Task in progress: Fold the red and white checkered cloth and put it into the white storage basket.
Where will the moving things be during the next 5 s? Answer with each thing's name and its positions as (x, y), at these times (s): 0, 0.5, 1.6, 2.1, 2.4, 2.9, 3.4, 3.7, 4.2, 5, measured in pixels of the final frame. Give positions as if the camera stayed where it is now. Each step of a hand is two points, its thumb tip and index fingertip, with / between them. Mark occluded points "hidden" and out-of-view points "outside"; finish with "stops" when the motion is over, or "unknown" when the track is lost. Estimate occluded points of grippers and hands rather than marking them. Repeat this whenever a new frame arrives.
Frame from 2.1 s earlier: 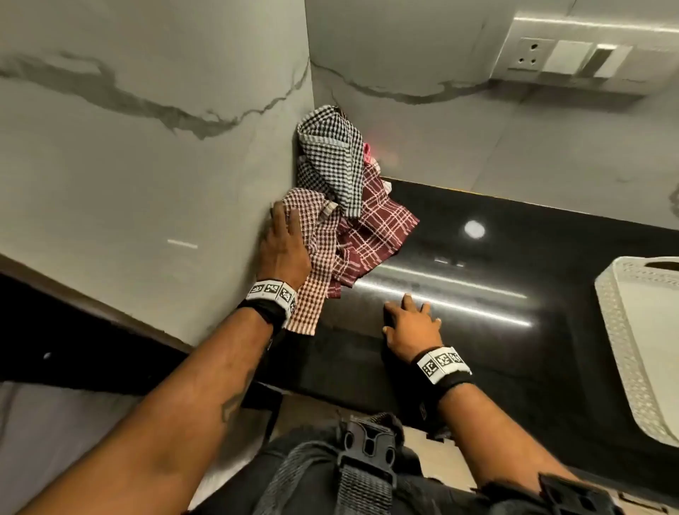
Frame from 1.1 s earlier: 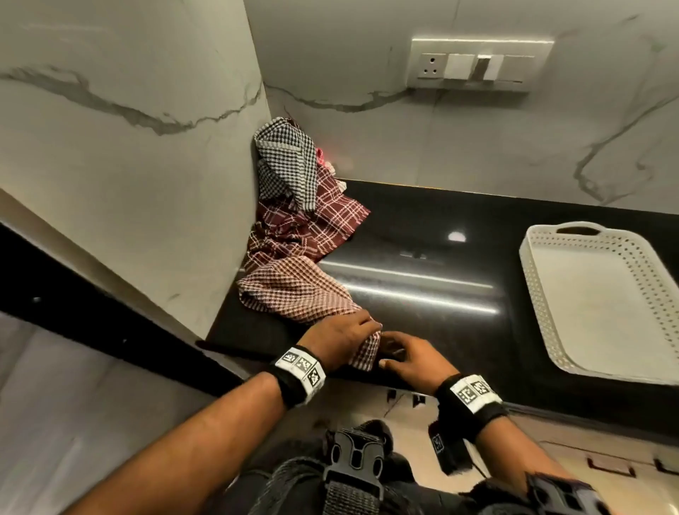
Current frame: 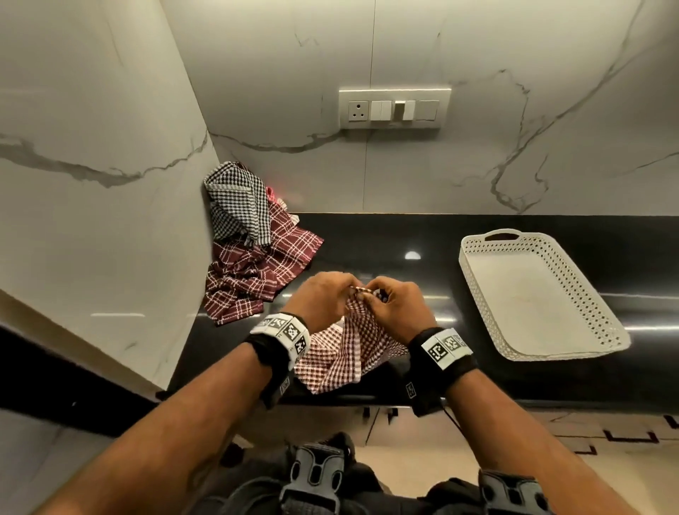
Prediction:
red and white checkered cloth: (346, 345) (333, 253) (372, 348) (370, 351) (368, 321) (367, 325) (362, 323) (358, 321) (362, 322) (365, 320)
left hand: (353, 296)/(359, 288) (286, 188)/(289, 189) (303, 412)/(303, 404) (301, 341)/(306, 341) (316, 272)/(317, 273) (316, 275)/(320, 278) (308, 275)/(311, 274) (347, 281)/(352, 263) (329, 303)/(316, 276) (355, 348)/(350, 320)
right hand: (363, 297)/(365, 298) (419, 210)/(409, 212) (439, 397)/(441, 405) (443, 343)/(442, 347) (430, 284)/(429, 285) (426, 285)/(423, 288) (415, 279)/(417, 284) (378, 284)/(385, 270) (384, 303)/(409, 282) (359, 350)/(371, 324)

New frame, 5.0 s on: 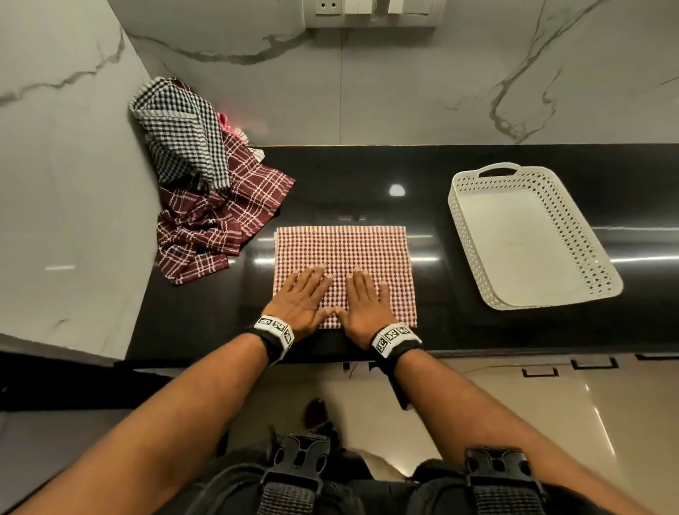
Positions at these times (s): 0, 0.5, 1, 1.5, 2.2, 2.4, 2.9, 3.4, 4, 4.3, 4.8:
red and white checkered cloth: (343, 274) (342, 304) (342, 306) (341, 300) (341, 297) (338, 299) (339, 298) (355, 293) (350, 305) (346, 298) (346, 296)
left hand: (332, 306)/(327, 274) (295, 368)/(291, 317) (278, 316)/(273, 318) (278, 288)/(268, 291) (335, 305)/(330, 277) (296, 316)/(287, 282) (354, 339)/(354, 317) (345, 351)/(341, 308) (330, 339)/(325, 339) (325, 312)/(318, 320) (328, 311)/(315, 302)
right hand: (337, 307)/(350, 277) (385, 368)/(396, 311) (418, 317)/(410, 317) (407, 289)/(411, 294) (340, 310)/(347, 281) (372, 310)/(383, 276) (386, 309)/(389, 279) (362, 378)/(368, 328) (377, 335)/(373, 331) (372, 310)/(373, 309) (371, 312)/(378, 305)

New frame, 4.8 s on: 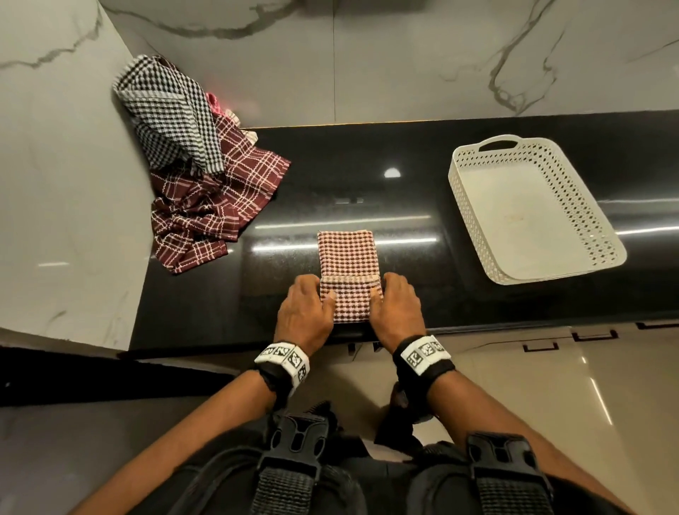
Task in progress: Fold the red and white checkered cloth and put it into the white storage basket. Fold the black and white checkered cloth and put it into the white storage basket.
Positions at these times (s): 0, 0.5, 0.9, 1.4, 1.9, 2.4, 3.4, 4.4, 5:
red and white checkered cloth: (349, 277) (349, 275) (348, 306) (347, 281) (346, 278) (352, 280) (440, 265) (508, 251) (514, 251)
left hand: (331, 293)/(318, 284) (348, 328)/(341, 285) (324, 344)/(339, 318) (327, 282)/(317, 270) (325, 280)/(316, 251) (340, 291)/(335, 262) (442, 239)/(435, 241) (504, 226)/(502, 216) (306, 192)/(303, 184)
right hand: (375, 292)/(381, 285) (348, 325)/(359, 281) (377, 347)/(360, 313) (366, 279)/(371, 268) (363, 273)/(375, 253) (347, 290)/(376, 257) (451, 274)/(456, 251) (542, 257)/(540, 259) (358, 242)/(358, 228)

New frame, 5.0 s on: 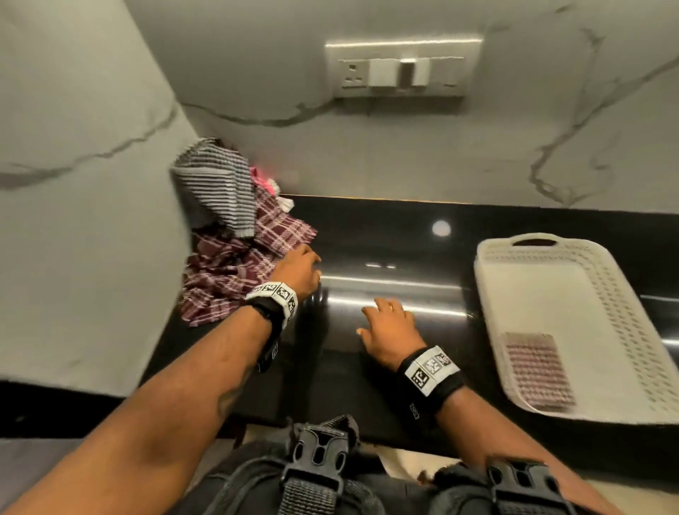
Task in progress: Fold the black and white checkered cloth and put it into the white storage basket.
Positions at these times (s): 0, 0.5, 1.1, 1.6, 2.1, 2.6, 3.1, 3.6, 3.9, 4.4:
black and white checkered cloth: (217, 185) (228, 181) (315, 293) (320, 315) (321, 316) (318, 279) (366, 260) (365, 303) (365, 291) (356, 131)
left hand: (317, 269)/(317, 260) (216, 205)/(213, 178) (280, 293)/(291, 285) (305, 284)/(309, 273) (313, 289)/(326, 281) (299, 236)/(308, 226) (279, 237)/(274, 245) (339, 290)/(354, 257) (299, 259)/(297, 260) (206, 5)/(217, 5)
right hand: (358, 331)/(363, 313) (293, 340)/(296, 307) (295, 297)/(301, 300) (330, 298)/(332, 289) (328, 291)/(318, 281) (330, 216)/(326, 219) (440, 197)/(435, 203) (353, 246)/(340, 242) (409, 260)/(400, 258) outside/(461, 18)

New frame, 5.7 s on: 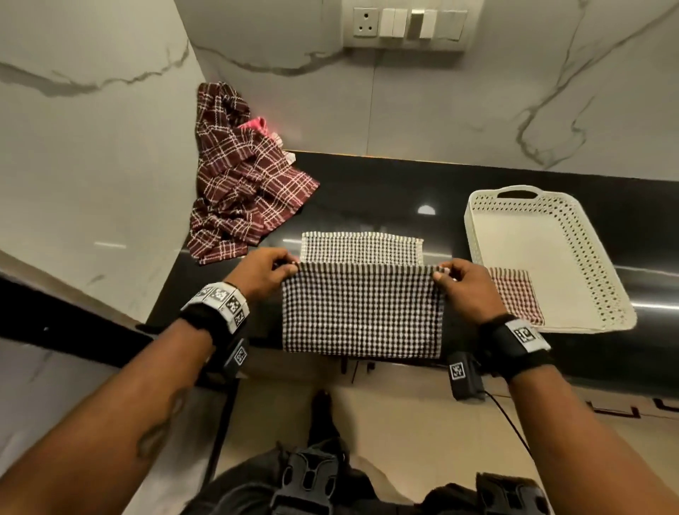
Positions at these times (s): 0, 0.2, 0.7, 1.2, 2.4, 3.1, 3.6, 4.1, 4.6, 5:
black and white checkered cloth: (363, 297) (362, 279) (361, 280) (355, 278) (364, 278) (359, 310) (359, 298) stops
left hand: (294, 270)/(298, 269) (308, 230)/(311, 230) (311, 229)/(312, 232) (355, 257)/(356, 234) (350, 305)/(345, 274) (285, 346)/(297, 333) (298, 280)/(291, 285) (300, 280)/(291, 264) (312, 306)/(307, 275) (362, 332)/(366, 310)
right hand: (435, 274)/(433, 274) (428, 241)/(428, 240) (420, 236)/(420, 238) (352, 257)/(360, 233) (372, 309)/(391, 281) (427, 363)/(416, 350) (423, 293)/(426, 300) (413, 289)/(431, 286) (387, 307)/(404, 278) (401, 310)/(408, 287)

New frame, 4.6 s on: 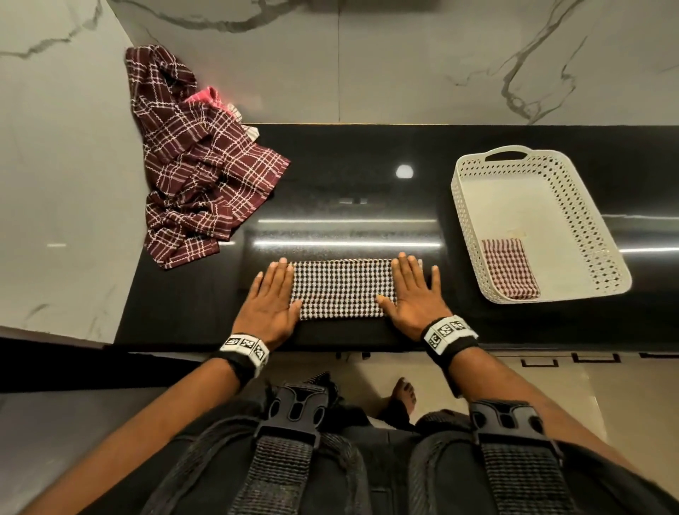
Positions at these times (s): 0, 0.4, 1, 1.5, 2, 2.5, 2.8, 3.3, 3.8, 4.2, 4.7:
black and white checkered cloth: (343, 288) (345, 286) (335, 287) (333, 280) (334, 276) (333, 277) (333, 309) (331, 286) stops
left hand: (297, 303)/(289, 269) (355, 328)/(357, 301) (316, 360)/(327, 312) (312, 311)/(308, 313) (309, 285)/(295, 278) (330, 333)/(325, 283) (302, 357)/(323, 314) (313, 288)/(307, 272) (314, 273)/(303, 252) (323, 280)/(321, 253) (331, 284)/(330, 251)
right hand: (379, 295)/(394, 261) (393, 297)/(398, 269) (356, 373)/(353, 310) (360, 312)/(359, 305) (358, 291)/(369, 288) (333, 336)/(349, 281) (364, 368)/(349, 319) (348, 303)/(353, 287) (354, 283)/(362, 273) (337, 288)/(344, 256) (335, 285)/(345, 254)

